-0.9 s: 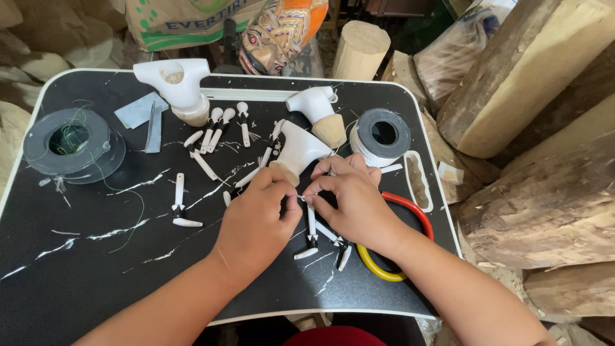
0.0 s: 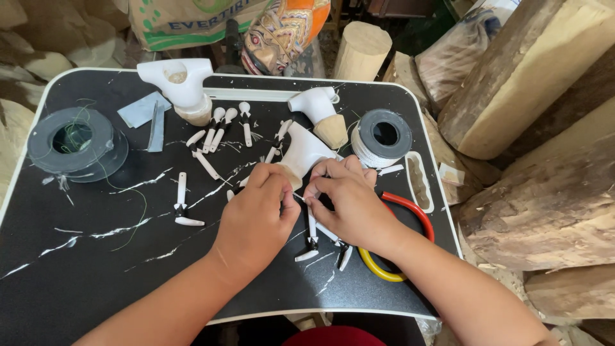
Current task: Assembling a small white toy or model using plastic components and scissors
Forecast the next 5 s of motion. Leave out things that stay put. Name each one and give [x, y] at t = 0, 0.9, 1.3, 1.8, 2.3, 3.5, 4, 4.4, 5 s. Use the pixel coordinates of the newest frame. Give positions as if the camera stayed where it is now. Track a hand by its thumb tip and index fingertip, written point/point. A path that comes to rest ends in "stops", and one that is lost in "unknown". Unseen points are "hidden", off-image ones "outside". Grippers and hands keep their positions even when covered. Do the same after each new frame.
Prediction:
white puppet torso with wooden base and attached arm: [303, 153] [303, 153] [303, 153] [303, 153] [300, 155] [301, 154] [300, 153] [300, 153] [308, 169]
white jointed puppet arm with black elbow: [311, 230] [310, 226] [310, 231] [306, 232] [300, 225] [300, 227] [301, 228] [300, 228] [296, 236]
left hand: [284, 191]/[282, 200] [293, 192]/[295, 183] [292, 195]/[289, 193] [298, 206]/[282, 193] [285, 204]/[282, 199] [291, 198]/[283, 191] [289, 196]/[281, 192] [289, 197]/[280, 189] [284, 199]/[283, 190]
right hand: [310, 205]/[312, 203] [309, 197]/[308, 195] [306, 211]/[309, 206] [309, 214]/[314, 212] [298, 204]/[297, 203] [300, 196]/[304, 196] [300, 199]/[301, 198] [297, 199]/[298, 196] [316, 213]/[315, 214]

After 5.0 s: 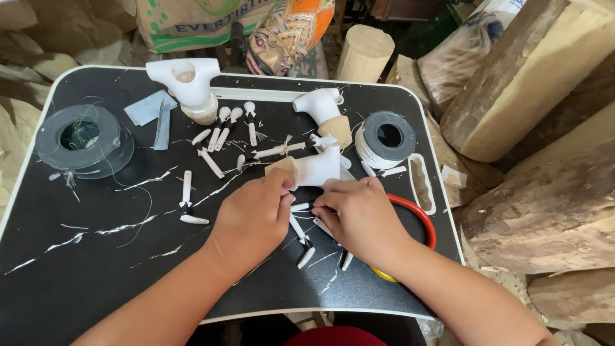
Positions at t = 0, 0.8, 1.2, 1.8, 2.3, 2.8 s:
white jointed puppet arm with black elbow: [300, 234] [291, 219] [298, 225] [322, 233] [320, 238] [295, 234]
left hand: [288, 197]/[287, 189] [282, 192]/[281, 183] [285, 194]/[284, 185] [292, 210]/[297, 201] [296, 218]/[303, 221] [301, 214]/[306, 219]
right hand: [319, 211]/[319, 212] [305, 209]/[307, 206] [318, 210]/[320, 207] [322, 215]/[322, 210] [317, 218]/[320, 217] [306, 226]/[312, 228]

